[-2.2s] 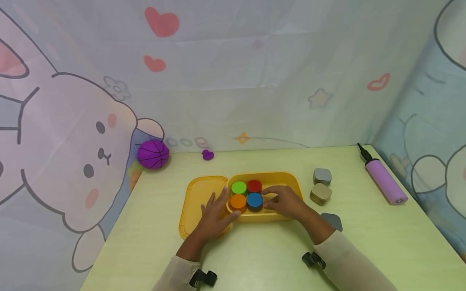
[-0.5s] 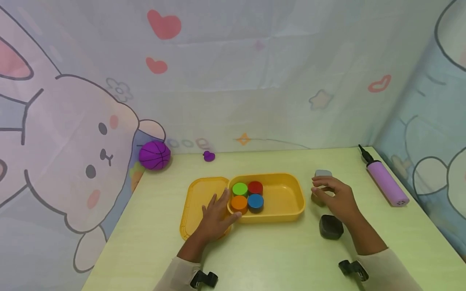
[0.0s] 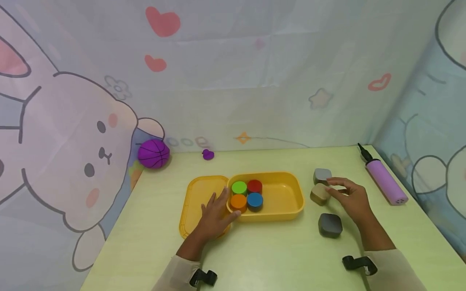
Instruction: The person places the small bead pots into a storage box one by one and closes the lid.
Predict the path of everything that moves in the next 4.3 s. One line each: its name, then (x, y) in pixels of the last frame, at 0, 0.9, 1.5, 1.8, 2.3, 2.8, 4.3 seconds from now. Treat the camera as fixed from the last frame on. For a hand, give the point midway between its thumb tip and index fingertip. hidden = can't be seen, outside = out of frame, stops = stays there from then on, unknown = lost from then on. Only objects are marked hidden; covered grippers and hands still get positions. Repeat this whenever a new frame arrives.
beige square bead pot: (320, 193) (320, 193) (319, 193) (319, 192) (320, 189) (318, 183) (280, 184)
right hand: (319, 183) (315, 189) (316, 189) (316, 188) (317, 186) (319, 183) (280, 184)

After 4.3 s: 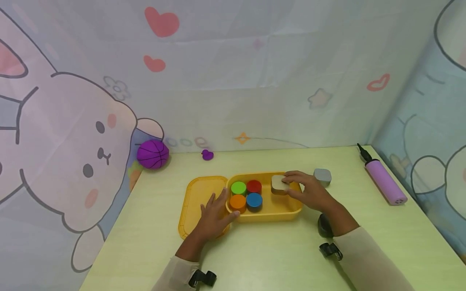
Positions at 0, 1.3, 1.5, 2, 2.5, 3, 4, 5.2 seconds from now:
beige square bead pot: (280, 184) (270, 189) stops
right hand: (280, 184) (272, 187) (272, 186) (272, 184) (273, 183) (282, 179) (316, 176) (317, 177)

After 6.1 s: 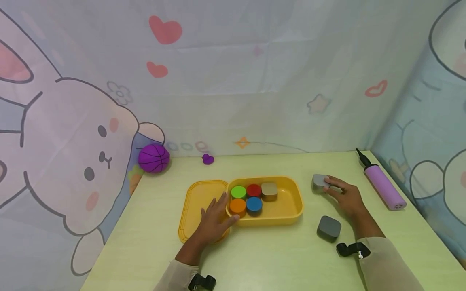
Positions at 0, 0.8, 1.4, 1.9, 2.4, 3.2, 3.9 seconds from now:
light gray square bead pot: (320, 183) (308, 183) (296, 185) (283, 192) (278, 197) (272, 204) (270, 204)
right hand: (317, 180) (307, 182) (297, 185) (285, 192) (278, 198) (273, 203) (274, 201)

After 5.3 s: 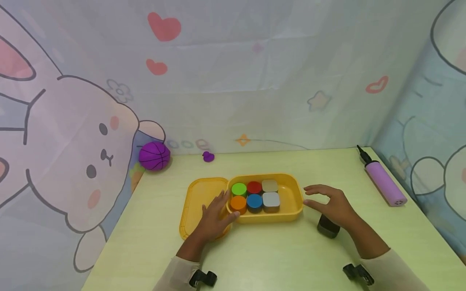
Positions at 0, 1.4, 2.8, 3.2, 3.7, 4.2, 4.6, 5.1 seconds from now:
dark gray square bead pot: (328, 227) (328, 227) (329, 208) (327, 196) (318, 189) (302, 184) (294, 186) (290, 188)
right hand: (298, 195) (322, 213) (323, 202) (324, 193) (315, 185) (299, 182) (290, 184) (285, 186)

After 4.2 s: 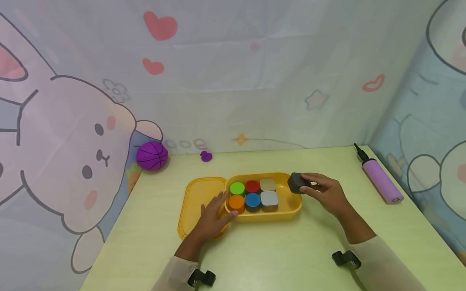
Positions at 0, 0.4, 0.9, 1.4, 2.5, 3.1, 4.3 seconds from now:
dark gray square bead pot: (298, 183) (290, 184) (287, 186) (287, 189) (284, 192) stops
right hand: (296, 181) (288, 182) (283, 184) (282, 187) stops

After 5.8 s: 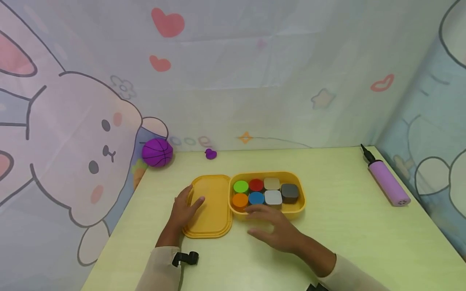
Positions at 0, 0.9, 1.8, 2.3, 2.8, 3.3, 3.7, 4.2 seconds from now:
yellow box lid: (208, 205) (208, 205) (208, 205) (206, 204) (202, 200) (206, 191) (218, 188) (232, 187)
left hand: (198, 188) (198, 189) (198, 189) (195, 187) (188, 185) (190, 181) (198, 184) (219, 189)
right hand: (244, 220) (234, 234) (227, 233) (223, 231) (218, 229) (223, 219) (239, 203) (257, 190)

